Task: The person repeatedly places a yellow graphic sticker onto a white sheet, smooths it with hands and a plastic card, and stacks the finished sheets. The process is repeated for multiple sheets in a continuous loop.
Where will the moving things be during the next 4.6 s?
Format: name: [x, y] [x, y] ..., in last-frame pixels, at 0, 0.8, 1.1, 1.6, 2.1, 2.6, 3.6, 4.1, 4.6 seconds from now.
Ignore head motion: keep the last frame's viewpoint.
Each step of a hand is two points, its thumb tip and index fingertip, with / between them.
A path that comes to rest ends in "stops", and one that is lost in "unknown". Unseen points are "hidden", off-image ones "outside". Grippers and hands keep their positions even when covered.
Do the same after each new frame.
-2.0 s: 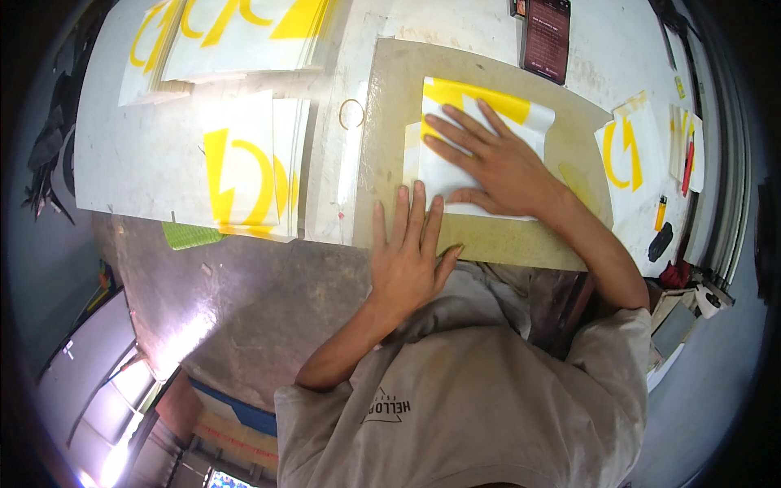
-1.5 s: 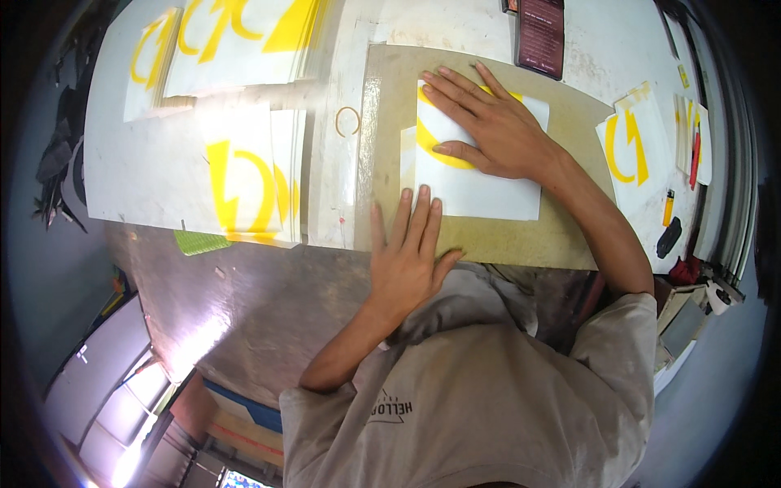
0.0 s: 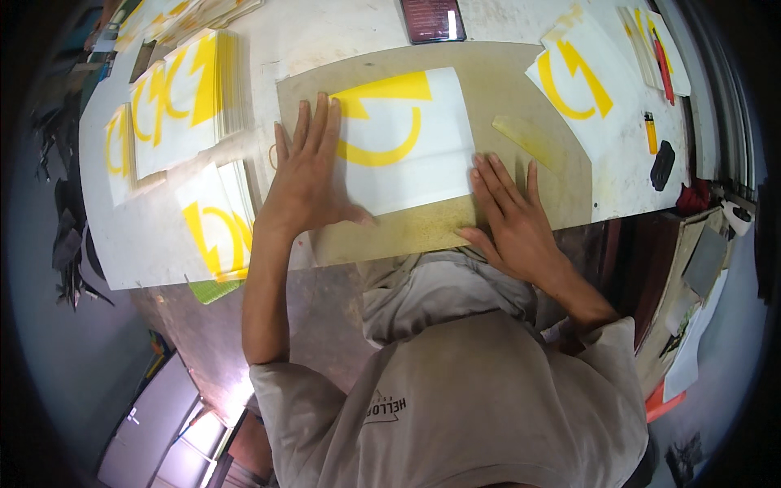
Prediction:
white sheet with yellow lightning logo: [400, 142] [408, 163] [407, 162] [407, 163] [406, 164] [407, 164] [406, 164] [392, 167] [404, 166]
left hand: [369, 214]/[332, 101] [396, 227]/[390, 205] [397, 228]/[390, 207] [395, 227]/[390, 208] [371, 232]/[368, 206] [372, 232]/[368, 206] [451, 237]/[426, 187] [450, 231]/[429, 189] [416, 189]/[372, 137]
right hand: [462, 227]/[472, 170] [452, 218]/[445, 193] [452, 218]/[444, 192] [452, 218]/[445, 193] [456, 217]/[450, 194] [450, 218]/[444, 196] [469, 223]/[465, 194] [404, 158]/[401, 139] [398, 167]/[396, 124]

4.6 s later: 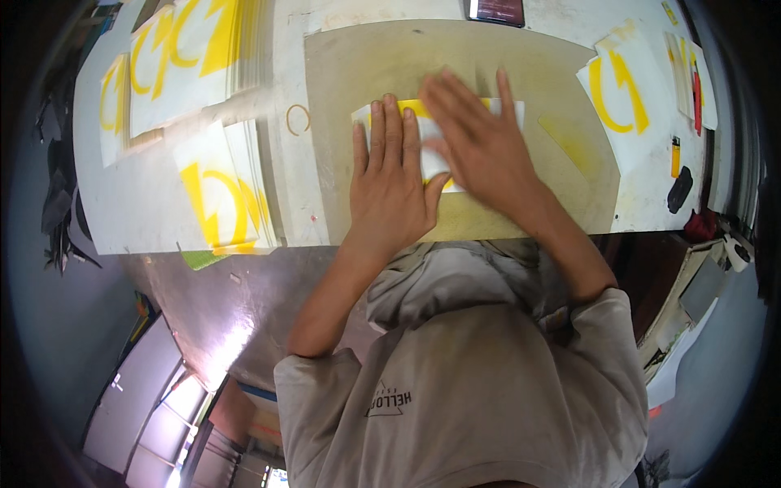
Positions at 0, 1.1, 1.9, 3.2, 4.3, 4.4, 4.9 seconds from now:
white sheet with yellow lightning logo: [434, 146] [451, 151] [466, 147] [459, 129] [223, 190] stops
white sheet with yellow lightning logo: [621, 95] [621, 95] [621, 95] [621, 95] [559, 104] [493, 136] [469, 156]
translucent yellow plastic card: [567, 144] [512, 169] [496, 215] [559, 177] hidden hidden hidden
left hand: [444, 172]/[404, 110] [457, 182]/[405, 129] [431, 151]/[445, 111] [444, 208]/[444, 188] [331, 231]/[331, 192] [364, 173]/[395, 147] [357, 152]/[380, 135]
right hand: [428, 146]/[433, 100] [518, 192]/[529, 180] [500, 231]/[500, 214] [579, 175]/[592, 150] [576, 168]/[575, 160] [517, 208]/[511, 194] [547, 158]/[546, 159]

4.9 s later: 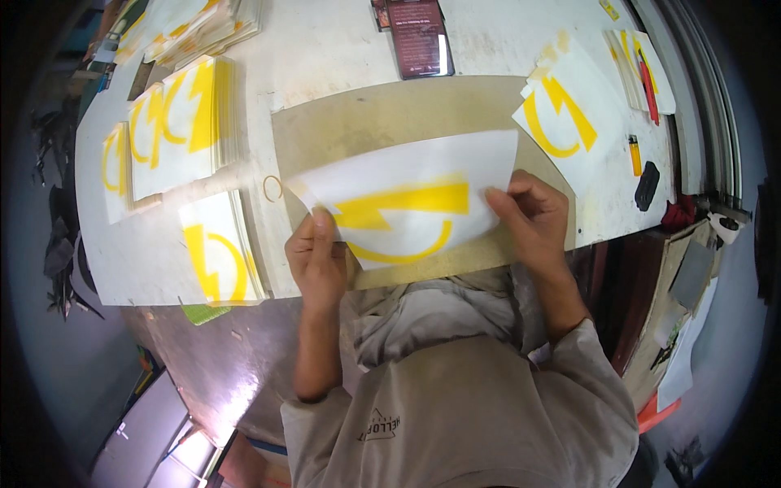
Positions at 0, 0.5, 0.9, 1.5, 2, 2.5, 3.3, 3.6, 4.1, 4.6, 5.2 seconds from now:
white sheet with yellow lightning logo: [409, 205] [416, 215] [411, 208] [400, 163] [401, 157] [401, 165] [397, 169] stops
left hand: [322, 213]/[340, 196] [347, 221]/[365, 212] [329, 229]/[336, 216] [381, 231]/[351, 165] [391, 227]/[405, 203] [402, 257]/[391, 213] [409, 263]/[394, 226] [417, 262]/[400, 220] [422, 264]/[399, 220] [374, 235]/[349, 185] [367, 239]/[331, 130]
right hand: [488, 192]/[489, 193] [473, 209]/[449, 193] [470, 189]/[442, 189] [454, 203]/[451, 160] [457, 185]/[472, 153] [425, 253]/[424, 223] [396, 249]/[380, 219] [365, 179]/[348, 132] [358, 185]/[341, 145] [357, 173]/[339, 127] [409, 148]/[420, 90]

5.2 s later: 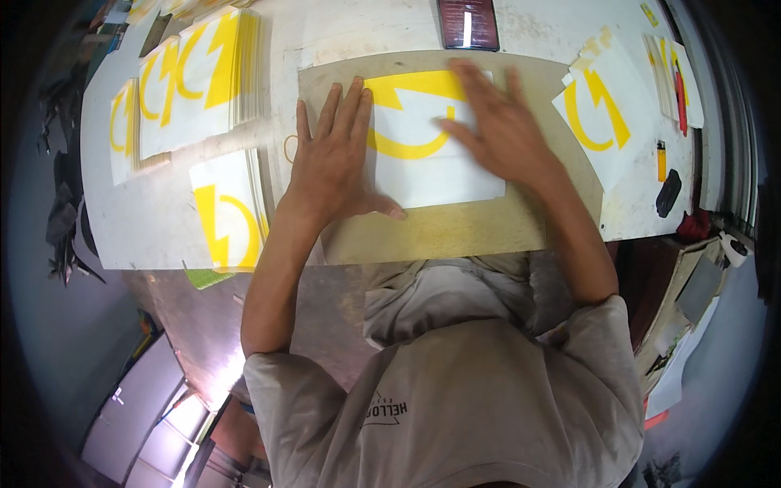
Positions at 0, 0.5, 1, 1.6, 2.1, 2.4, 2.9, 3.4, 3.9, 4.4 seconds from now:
white sheet with yellow lightning logo: [427, 139] [428, 137] [430, 147] [432, 164] [431, 166] [431, 164] [428, 164] [423, 165] [429, 166] [441, 170]
left hand: [389, 209]/[362, 93] [387, 209]/[362, 91] [393, 191]/[413, 163] [414, 227]/[413, 204] [392, 233]/[393, 204] [387, 232]/[390, 204] [443, 245]/[434, 197] [458, 236]/[449, 196] [445, 196]/[400, 137] [453, 205]/[397, 150]
right hand: [443, 120]/[460, 62] [476, 230]/[492, 181] [473, 179]/[459, 157] [466, 225]/[462, 199] [469, 225]/[466, 200] [441, 228]/[429, 208] [495, 224]/[489, 203] [450, 170]/[443, 140] [419, 163]/[416, 128] [548, 223]/[574, 219]

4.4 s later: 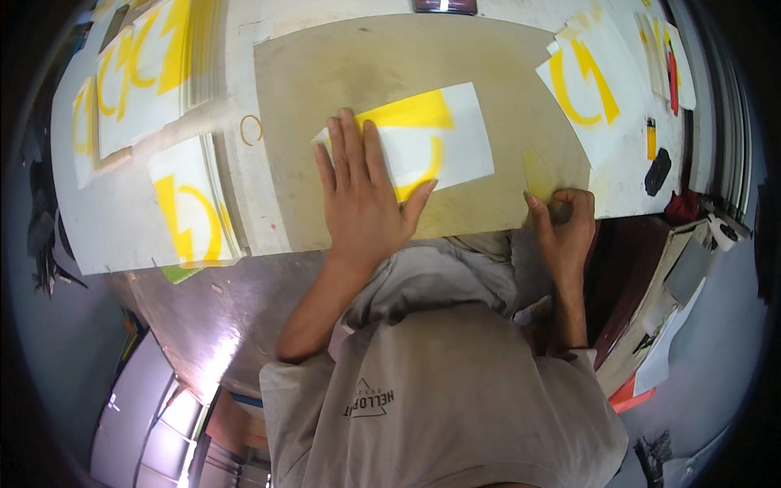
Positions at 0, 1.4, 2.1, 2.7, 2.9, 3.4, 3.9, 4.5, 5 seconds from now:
white sheet with yellow lightning logo: [412, 144] [424, 150] [411, 157] [411, 155] [407, 149] [159, 212] [185, 204] stops
white sheet with yellow lightning logo: [587, 85] [587, 85] [587, 85] [587, 85] [587, 85] [587, 85] [582, 85] [456, 128] [427, 141]
translucent yellow plastic card: [538, 174] hidden [470, 237] [505, 180] [529, 160] [541, 171] stops
translucent yellow-stained transfer film: hidden hidden hidden hidden hidden hidden hidden [446, 94] [411, 108]
left hand: [427, 182]/[364, 125] [410, 111]/[425, 98] [419, 198]/[409, 146] [415, 235]/[419, 160] [427, 228]/[436, 191] [192, 262]/[195, 250] [273, 232]/[276, 214] [379, 123]/[391, 108] [379, 155]/[361, 128]
right hand: [531, 200]/[559, 196] [405, 195]/[399, 179] [462, 260]/[452, 246] [521, 195]/[528, 175] [543, 179]/[557, 155] [581, 123]/[591, 100] [566, 127]/[573, 113] [493, 179]/[514, 146] [473, 154]/[508, 122]

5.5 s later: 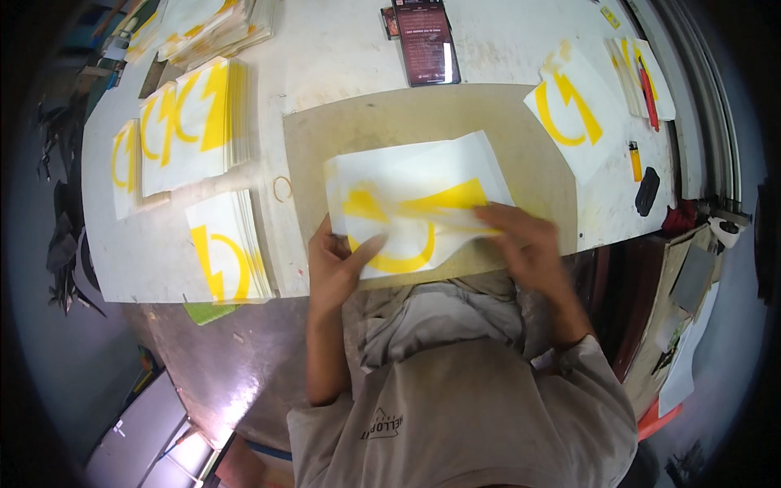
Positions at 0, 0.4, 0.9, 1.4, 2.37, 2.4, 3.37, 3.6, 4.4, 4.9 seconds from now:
white sheet with yellow lightning logo: [415, 205] [403, 218] [401, 249] [440, 258] [405, 210] [407, 209] [421, 209] [413, 201] [429, 194] [423, 166]
translucent yellow-stained transfer film: [433, 216] [668, 111] hidden hidden hidden hidden hidden hidden hidden hidden
left hand: [381, 237]/[368, 207] [351, 211]/[367, 211] [357, 281]/[364, 250] [364, 252]/[383, 244] [344, 227]/[333, 208] [344, 227]/[333, 209] [331, 218]/[301, 216] [339, 210]/[342, 201] [366, 174]/[383, 172] [369, 165]/[386, 156]
right hand: [491, 239]/[481, 217] [668, 177]/[673, 163] [499, 200]/[499, 179] [510, 239]/[511, 240] [464, 209]/[461, 204] [464, 210]/[461, 205] [460, 197]/[457, 192] [461, 194]/[456, 187] [513, 220]/[525, 190] [490, 193]/[506, 117]

